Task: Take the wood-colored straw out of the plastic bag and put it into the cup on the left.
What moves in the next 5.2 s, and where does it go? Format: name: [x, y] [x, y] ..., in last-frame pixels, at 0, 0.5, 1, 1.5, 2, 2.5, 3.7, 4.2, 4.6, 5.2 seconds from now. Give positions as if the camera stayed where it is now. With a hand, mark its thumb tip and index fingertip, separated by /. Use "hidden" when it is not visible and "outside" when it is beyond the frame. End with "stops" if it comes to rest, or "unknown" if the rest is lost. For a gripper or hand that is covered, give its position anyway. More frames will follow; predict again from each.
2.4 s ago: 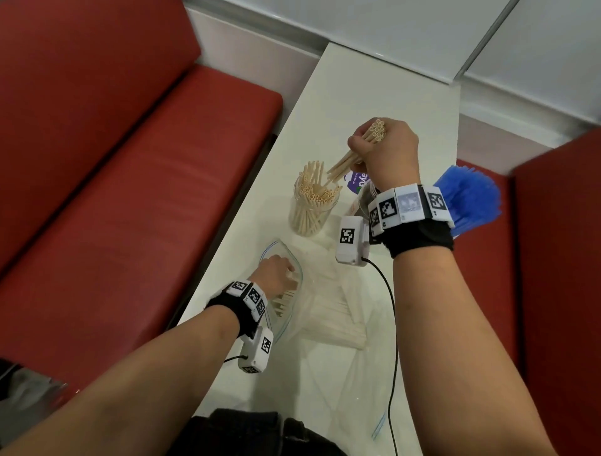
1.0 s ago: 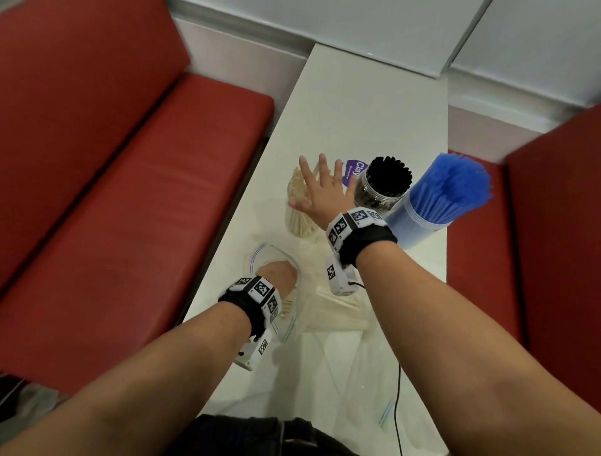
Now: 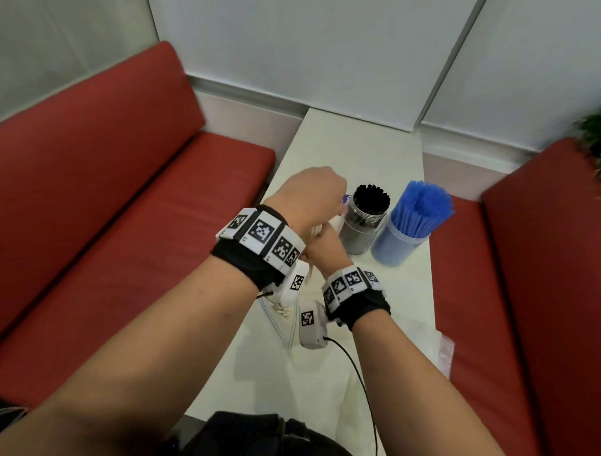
clear zip plastic bag: [285, 322] [285, 322] [285, 322] [285, 322] [314, 306] [307, 306] stops
bunch of wood-colored straws: [316, 230] [369, 184] [360, 210] [336, 234] [330, 172] [317, 194] hidden hidden hidden hidden
left hand: [350, 205]/[324, 207] [349, 215]/[368, 234] [356, 234]/[351, 242] [322, 256]/[326, 260] [264, 266]/[273, 270] [291, 299]/[293, 285] [284, 286]/[281, 284] [286, 276]/[278, 266] [303, 211]/[297, 224] [351, 122]/[367, 137]
right hand: [295, 235]/[298, 238] [337, 155]/[358, 180] [335, 182]/[362, 200] [331, 230]/[334, 232] [326, 168]/[327, 170] [308, 191]/[310, 194] [297, 207]/[315, 186] [308, 250]/[300, 236] [298, 262]/[299, 266] [316, 219]/[326, 235]

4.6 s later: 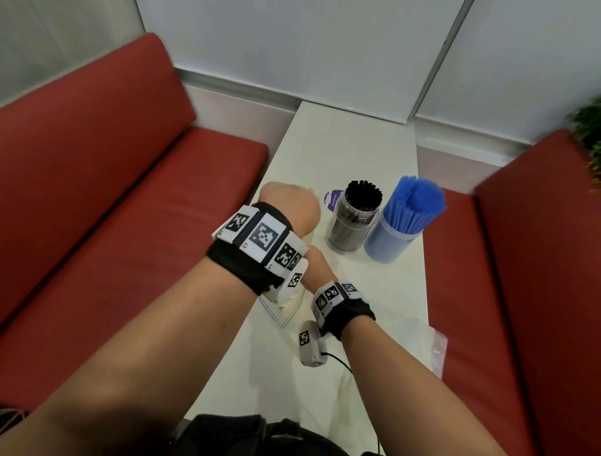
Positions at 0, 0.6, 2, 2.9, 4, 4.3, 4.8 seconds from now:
bunch of wood-colored straws: hidden [335, 206] [313, 225] [327, 188] hidden hidden hidden
left hand: [291, 210]/[285, 223] [337, 118]/[354, 133] [290, 246]/[294, 254] [282, 285]/[285, 281] [277, 284]/[274, 283] [279, 280]/[276, 278] [269, 264]/[266, 260]
right hand: [289, 261]/[289, 265] [305, 218]/[316, 234] [307, 217]/[308, 216] [328, 179]/[328, 182] [289, 199]/[295, 183] [305, 194]/[308, 175] [280, 281]/[270, 255]

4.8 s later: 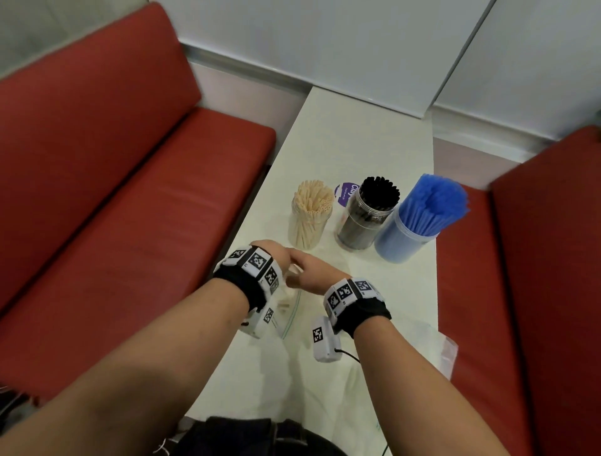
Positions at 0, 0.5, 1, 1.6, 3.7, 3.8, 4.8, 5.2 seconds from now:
bunch of wood-colored straws: hidden hidden [312, 236] [369, 159] [330, 193] [328, 195] hidden hidden
left hand: [278, 265]/[273, 259] [287, 220]/[278, 222] [295, 200]/[324, 186] [335, 225]/[354, 242] unknown
right hand: [288, 282]/[278, 254] [282, 270]/[284, 278] [289, 238]/[294, 251] [327, 160]/[339, 181] [325, 190]/[328, 196] [322, 192]/[327, 200] unknown

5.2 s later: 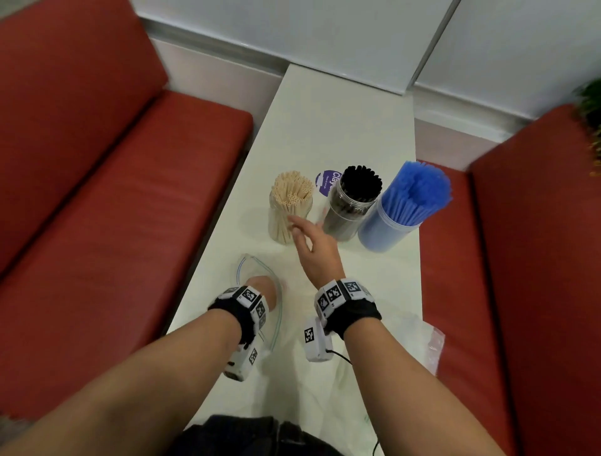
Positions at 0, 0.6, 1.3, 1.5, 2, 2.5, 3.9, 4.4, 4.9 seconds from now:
clear zip plastic bag: [291, 303] [291, 303] [291, 303] [291, 303] [291, 303] [302, 309] [294, 288] [283, 301] [283, 292]
bunch of wood-colored straws: hidden [267, 263] [335, 170] [329, 217] [313, 236] [325, 207] hidden hidden hidden
left hand: [266, 298]/[261, 294] [248, 239]/[235, 246] [308, 230]/[333, 255] [316, 239]/[336, 253] [298, 254]/[300, 263] [246, 266]/[254, 275] unknown
right hand: [296, 229]/[289, 218] [253, 281]/[260, 286] [282, 190]/[310, 215] [287, 204]/[307, 220] [293, 230]/[302, 235] [316, 208]/[319, 205] [290, 175]/[302, 153] [310, 194]/[318, 171] [306, 292]/[293, 274]

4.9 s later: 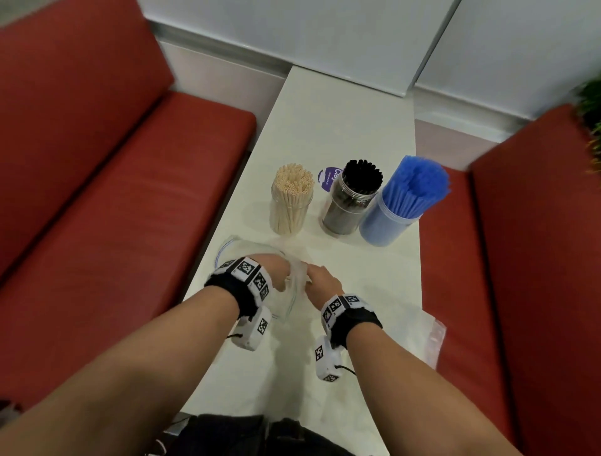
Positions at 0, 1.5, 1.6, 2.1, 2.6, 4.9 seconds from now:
clear zip plastic bag: [286, 277] [315, 319] [315, 319] [315, 319] [306, 288] [282, 301]
bunch of wood-colored straws: hidden [365, 147] [355, 161] [318, 199] [320, 177] hidden
left hand: [277, 287]/[274, 277] [315, 193]/[332, 214] [324, 205]/[343, 222] [304, 219]/[304, 230] [255, 248]/[266, 252] [271, 306]/[281, 290]
right hand: [309, 281]/[296, 264] [310, 167]/[334, 196] [307, 172]/[330, 197] [300, 187]/[305, 197] [313, 176]/[316, 175] [326, 289]/[320, 291]

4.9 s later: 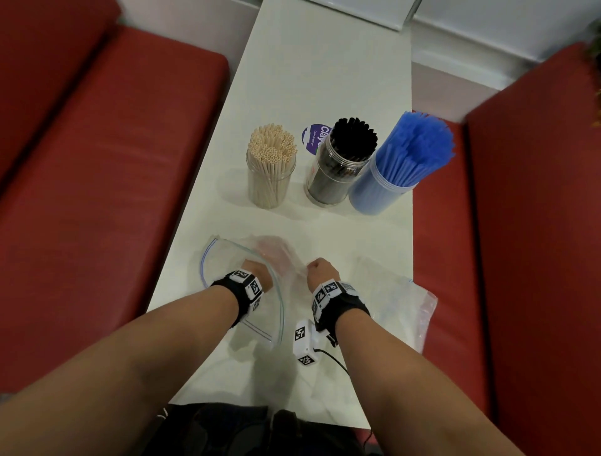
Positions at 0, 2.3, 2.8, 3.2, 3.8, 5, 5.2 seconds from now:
clear zip plastic bag: [268, 280] [306, 237] [307, 239] [280, 265] stops
bunch of wood-colored straws: hidden [317, 249] [254, 173] [274, 184] [306, 163] [305, 136] [299, 125]
left hand: [255, 289]/[265, 269] [310, 248]/[306, 256] [267, 125]/[267, 161] [311, 159]/[290, 180] [280, 178]/[290, 215] [248, 240]/[249, 223] [248, 260]/[244, 232]
right hand: [314, 266]/[308, 268] [345, 243]/[346, 241] [347, 265]/[358, 263] [331, 173]/[304, 179] [328, 116]/[315, 130] [299, 144]/[297, 147] [301, 131]/[296, 135]

